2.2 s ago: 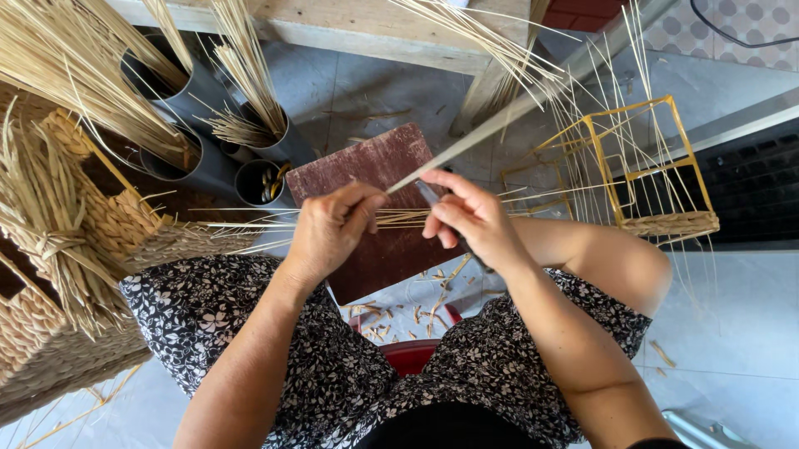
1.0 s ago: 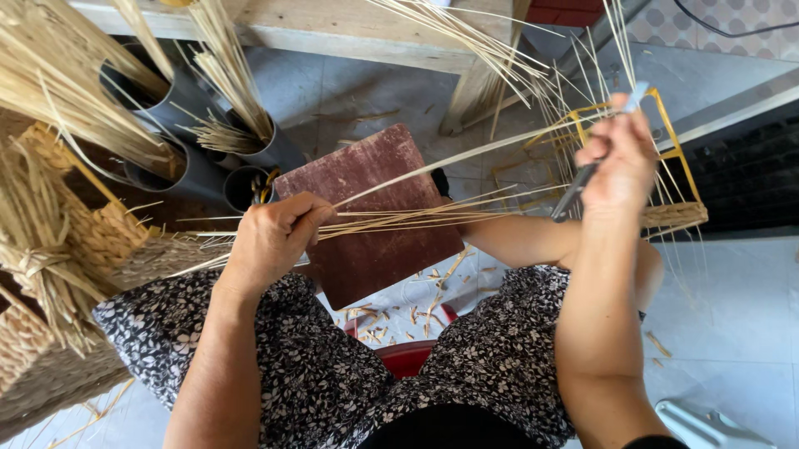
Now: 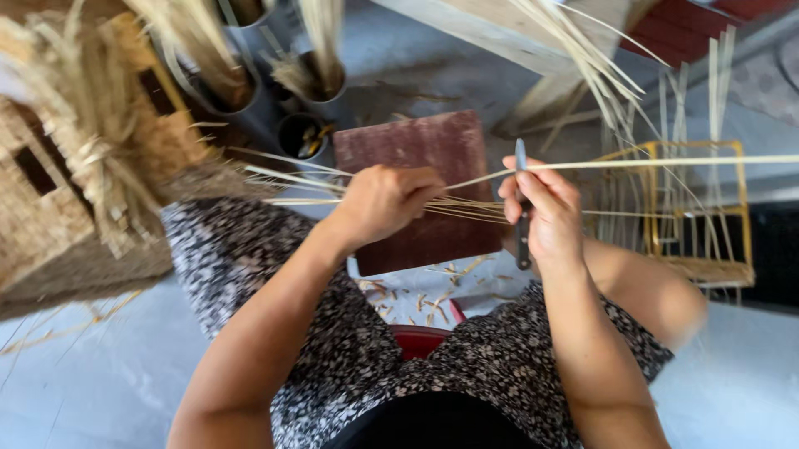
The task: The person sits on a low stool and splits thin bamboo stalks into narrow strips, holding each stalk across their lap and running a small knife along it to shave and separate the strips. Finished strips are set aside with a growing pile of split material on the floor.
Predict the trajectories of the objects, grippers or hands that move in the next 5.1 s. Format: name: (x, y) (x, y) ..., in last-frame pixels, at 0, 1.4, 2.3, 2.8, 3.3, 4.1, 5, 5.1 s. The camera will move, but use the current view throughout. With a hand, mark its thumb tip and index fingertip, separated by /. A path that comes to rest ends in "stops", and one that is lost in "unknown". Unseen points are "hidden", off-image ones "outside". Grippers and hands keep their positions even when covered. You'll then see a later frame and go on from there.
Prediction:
small black-handled knife: (522, 203) (485, 223) (646, 196) (517, 220) (494, 225) (489, 230) (562, 206) (570, 204)
thin bamboo strip: (537, 168) (584, 172) (473, 166) (290, 90) (427, 166) (524, 180) (443, 179) (435, 176)
left hand: (438, 191)/(436, 191) (436, 199)/(439, 197) (384, 171)/(384, 172) (273, 83)/(274, 74) (448, 171)/(451, 167) (452, 191)/(451, 185) (412, 183)/(411, 180) (405, 180)/(404, 177)
right hand: (525, 175)/(512, 162) (482, 195)/(469, 176) (683, 159)/(690, 137) (517, 194)/(500, 181) (496, 198)/(491, 165) (488, 204)/(479, 176) (573, 173)/(572, 146) (585, 172)/(586, 144)

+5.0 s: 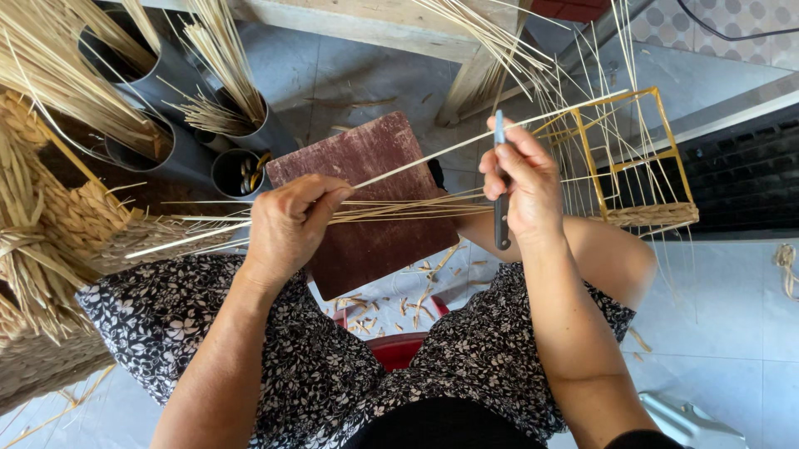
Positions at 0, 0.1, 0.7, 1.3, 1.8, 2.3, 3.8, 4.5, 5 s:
small black-handled knife: (501, 180) (508, 176) (602, 162) (539, 129) (521, 6) outside (406, 188) (456, 187) (420, 213)
thin bamboo strip: (378, 180) (370, 178) (303, 153) (433, 137) outside outside hidden hidden hidden
thin bamboo strip: hidden hidden hidden hidden hidden hidden (359, 200) (335, 129) (386, 137)
left hand: (345, 191)/(343, 188) (337, 189)/(336, 186) (287, 167)/(286, 167) (315, 173)/(313, 151) (352, 199)/(352, 181) (381, 209)/(377, 201) (365, 188)/(367, 177) (336, 141)/(331, 138) (382, 154)/(374, 134)
right hand: (502, 145)/(496, 119) (514, 142)/(509, 115) (621, 114)/(611, 103) (519, 137)/(519, 129) (501, 7)/(506, 5) outside (388, 184)/(390, 179) (424, 151)/(418, 147) (397, 164)/(390, 169)

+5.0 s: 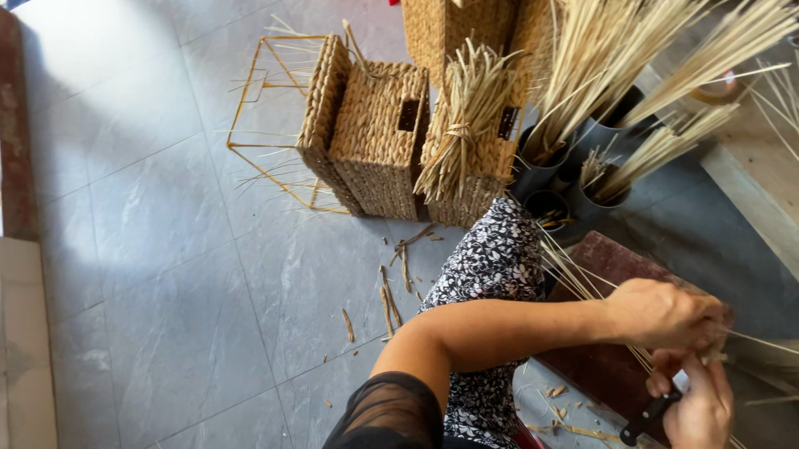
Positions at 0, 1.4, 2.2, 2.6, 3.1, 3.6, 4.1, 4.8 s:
small black-handled knife: (662, 402) (701, 400) outside outside outside outside outside (719, 436)
thin bamboo strip: (727, 331) (764, 397) (737, 387) (729, 253) outside outside outside outside
left hand: (721, 340)/(729, 321) (681, 360)/(684, 356) (647, 333)/(649, 330) (629, 256)/(626, 254) (707, 331)/(706, 329) (714, 346)/(713, 343) (711, 351)/(710, 349) (751, 408)/(739, 406)
right hand: (693, 351)/(679, 346) (710, 389)/(707, 363) outside outside outside outside outside (732, 418)/outside

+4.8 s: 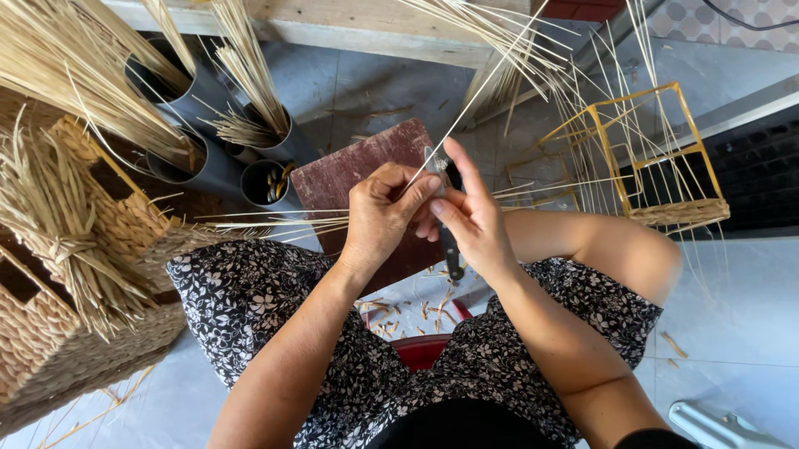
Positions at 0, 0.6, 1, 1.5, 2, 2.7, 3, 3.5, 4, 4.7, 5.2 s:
small black-handled knife: (444, 218) (439, 223) (426, 211) (453, 188) (461, 201) (638, 152) (473, 205) (524, 167) (568, 134) (457, 205) (465, 208)
thin bamboo strip: (442, 141) (468, 145) (439, 139) (432, 115) (475, 153) (410, 144) (435, 160) (421, 169) (323, 200) (437, 134) (433, 154)
left hand: (433, 184)/(432, 187) (438, 196)/(430, 196) (423, 183)/(416, 188) (413, 166)/(415, 162) (416, 184)/(416, 174) (375, 173)/(375, 165) (398, 181)/(398, 173) (396, 183)/(395, 175) (388, 185)/(395, 177) (430, 187)/(427, 174) (423, 194)/(420, 187)
right hand: (435, 201)/(449, 142) (471, 169)/(469, 168) (502, 153)/(510, 133) (446, 177)/(431, 167) (448, 185)/(434, 158) (663, 115)/(673, 86) (469, 185)/(459, 146) (529, 144)/(521, 120) (549, 152)/(551, 129) (437, 199)/(432, 196) (456, 198)/(444, 161)

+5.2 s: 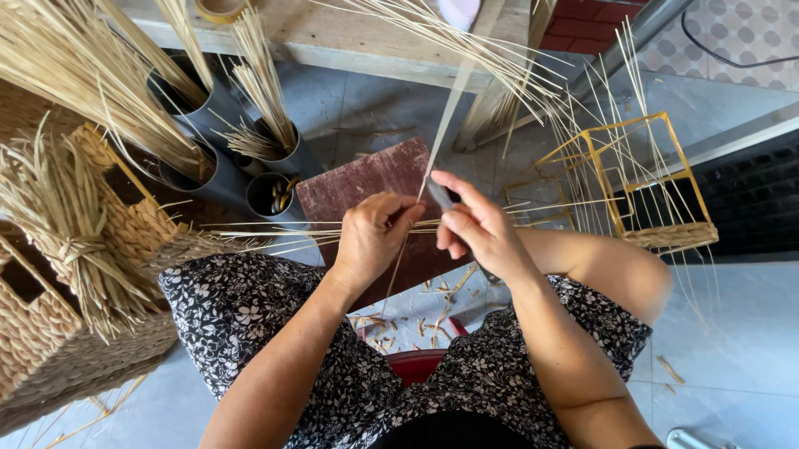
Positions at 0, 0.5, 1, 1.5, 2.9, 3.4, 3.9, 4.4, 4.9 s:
small black-handled knife: (458, 224) (477, 212) (561, 179) (655, 183) (606, 179) (510, 211) (451, 217) (552, 178) (687, 182)
thin bamboo strip: (428, 172) (475, 168) (508, 171) (489, 183) (481, 192) (453, 152) (475, 156) (494, 172) (465, 166)
left hand: (418, 210)/(415, 203) (413, 236)/(416, 233) (382, 249)/(390, 254) (365, 247)/(370, 253) (374, 249)/(377, 257) (381, 226)/(388, 235) (387, 238)/(391, 247) (381, 239)/(386, 249) (371, 238)/(377, 245)
right hand: (450, 215)/(439, 179) (467, 197)/(455, 173) (556, 158)/(556, 130) (679, 148)/(693, 124) (619, 143)/(621, 123) (506, 186)/(492, 160) (442, 203)/(427, 185) (550, 156)/(547, 131) (716, 152)/(734, 129)

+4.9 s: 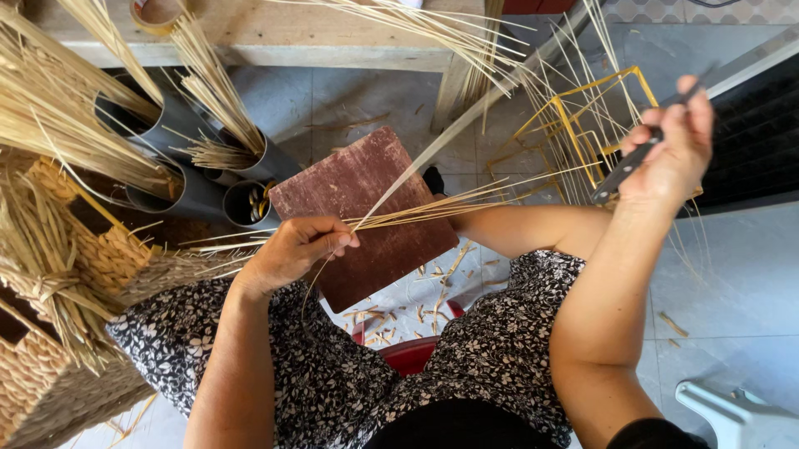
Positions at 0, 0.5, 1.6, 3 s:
small black-handled knife: (652, 137) (392, 224) (476, 180) (355, 29)
thin bamboo strip: (431, 152) (409, 157) (451, 147) hidden
left hand: (348, 236)/(356, 242) (371, 222)/(375, 225) (397, 217)/(401, 211) (446, 275)/(446, 270)
right hand: (676, 104)/(691, 79) (388, 221)/(371, 198) (472, 174)/(466, 155) (340, 77)/(366, 82)

